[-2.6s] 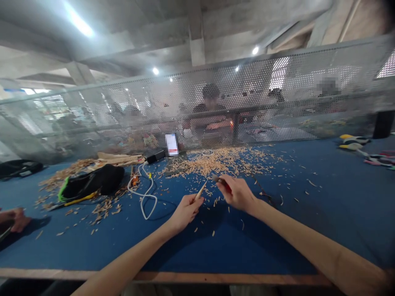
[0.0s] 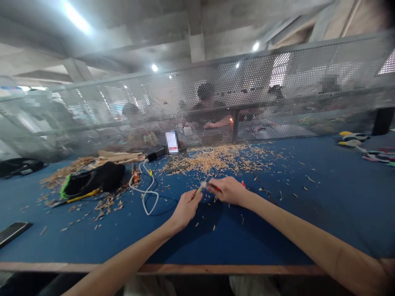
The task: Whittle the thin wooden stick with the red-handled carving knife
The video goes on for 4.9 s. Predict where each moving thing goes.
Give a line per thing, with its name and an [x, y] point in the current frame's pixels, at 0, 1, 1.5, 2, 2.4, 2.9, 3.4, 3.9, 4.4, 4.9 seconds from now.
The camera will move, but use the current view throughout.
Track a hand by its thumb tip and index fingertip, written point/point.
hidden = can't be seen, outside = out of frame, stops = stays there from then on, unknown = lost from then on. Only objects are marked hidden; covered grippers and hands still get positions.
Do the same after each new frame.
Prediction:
thin wooden stick: [198, 192] [189, 192] [193, 193] [198, 195] [197, 195] [198, 194] [196, 192] [195, 190] [195, 176] [204, 179]
red-handled carving knife: [217, 188] [210, 192] [223, 175] [209, 198] [251, 161] [208, 198] [245, 165] [229, 178] [227, 175] [213, 187]
right hand: [212, 184]/[213, 184] [205, 191]/[205, 193] [216, 175]/[219, 177] [201, 196]/[204, 194] [242, 159]/[242, 162] [201, 200]/[203, 198] [238, 161]/[240, 164] [222, 176]/[225, 177] [222, 175]/[223, 176] [209, 186]/[211, 189]

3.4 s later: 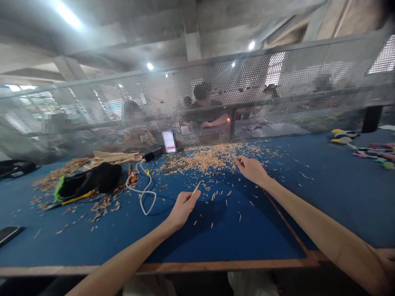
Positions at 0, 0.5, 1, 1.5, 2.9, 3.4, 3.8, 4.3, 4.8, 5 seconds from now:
thin wooden stick: [194, 191] [193, 188] [193, 175] [201, 178] [198, 178] [199, 180] [199, 181] [202, 182] [199, 181] [199, 181]
red-handled carving knife: [242, 163] [226, 176] [224, 173] [211, 185] [233, 170] [227, 169] [209, 186] [213, 186] [236, 157] [222, 170]
right hand: [235, 159]/[237, 162] [219, 174]/[223, 175] [220, 173]/[221, 174] [207, 185]/[208, 187] [228, 169]/[231, 171] [222, 169]/[222, 170] [202, 187]/[205, 190] [206, 185]/[208, 184] [230, 157]/[229, 159] [218, 170]/[213, 168]

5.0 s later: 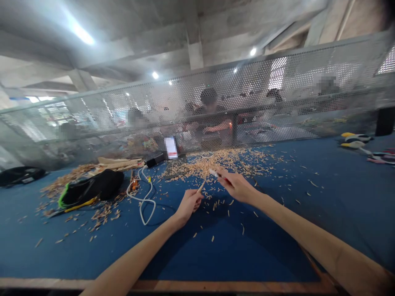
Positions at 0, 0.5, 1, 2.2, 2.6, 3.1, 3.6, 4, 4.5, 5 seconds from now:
thin wooden stick: [199, 190] [201, 192] [199, 192] [200, 193] [200, 192] [201, 197] [202, 199] [196, 193] [202, 191] [203, 199]
red-handled carving knife: [223, 178] [212, 198] [251, 166] [237, 168] [236, 175] [237, 176] stops
left hand: [206, 195]/[198, 199] [208, 200]/[202, 204] [208, 195]/[193, 205] [203, 198]/[193, 207] [203, 187]/[195, 208] [206, 195]/[208, 199] [204, 202]/[206, 204] [200, 195]/[205, 193] [194, 182]/[191, 183] [196, 182]/[196, 186]
right hand: [219, 179]/[214, 176] [207, 198]/[209, 198] [243, 164]/[241, 166] [231, 168]/[233, 173] [232, 174]/[237, 176] stops

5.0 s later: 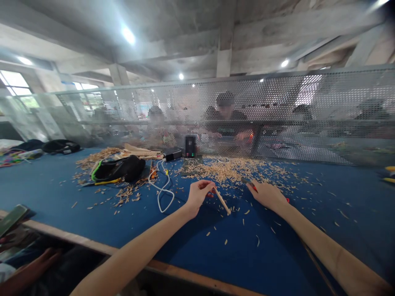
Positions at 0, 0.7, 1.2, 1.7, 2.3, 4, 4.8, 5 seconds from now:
thin wooden stick: [221, 200] [215, 200] [219, 212] [219, 207] [225, 200] hidden [195, 175] [196, 179]
left hand: [218, 182]/[215, 186] [214, 178]/[211, 183] [231, 202]/[227, 191] [228, 193]/[224, 191] [233, 204]/[227, 196] [230, 238]/[233, 226] [195, 177]/[195, 183] [197, 180]/[193, 193]

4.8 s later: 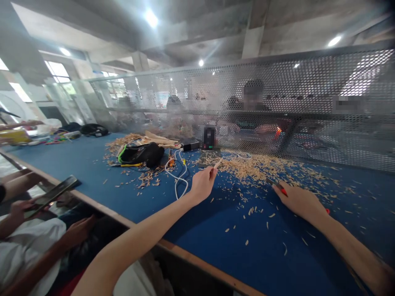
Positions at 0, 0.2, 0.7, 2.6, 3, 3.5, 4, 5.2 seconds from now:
thin wooden stick: [215, 168] [216, 172] [222, 171] [234, 183] [233, 184] [232, 182] [235, 182] [226, 178]
red-handled carving knife: [283, 191] [282, 190] [283, 190] [229, 153] [231, 153] [227, 151] [233, 159] [248, 200]
left hand: [215, 170]/[214, 175] [217, 172]/[211, 186] [221, 176]/[219, 183] [231, 185]/[225, 197] [230, 186]/[224, 195] [228, 185]/[224, 196] [231, 184]/[228, 192] [232, 175]/[228, 182]
right hand: [274, 187]/[278, 189] [274, 187]/[278, 190] [274, 187]/[279, 189] [213, 152]/[211, 151] [213, 152]/[213, 152] [213, 151]/[211, 151] [228, 156]/[230, 159] [241, 199]/[247, 202]

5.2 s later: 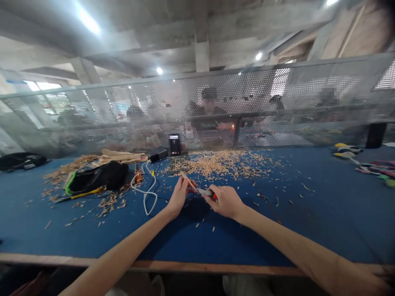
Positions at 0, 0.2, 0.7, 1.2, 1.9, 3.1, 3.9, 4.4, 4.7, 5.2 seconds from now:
thin wooden stick: [188, 181] [190, 181] [200, 187] [200, 188] [201, 191] [202, 188] [198, 187] stops
red-handled carving knife: [210, 195] [215, 192] [210, 192] [212, 192] [208, 196] [214, 191] [209, 192] [248, 166] [221, 183] [211, 193]
left hand: [191, 177]/[192, 184] [193, 179]/[192, 185] [201, 200]/[199, 196] unknown
right hand: [205, 196]/[210, 197] [207, 190]/[213, 194] [205, 193]/[207, 194] [206, 192]/[211, 192] [203, 197]/[206, 196] [207, 189]/[212, 188] [206, 191]/[204, 187] [240, 164]/[239, 165] [214, 181]/[213, 181] [206, 191]/[205, 191]

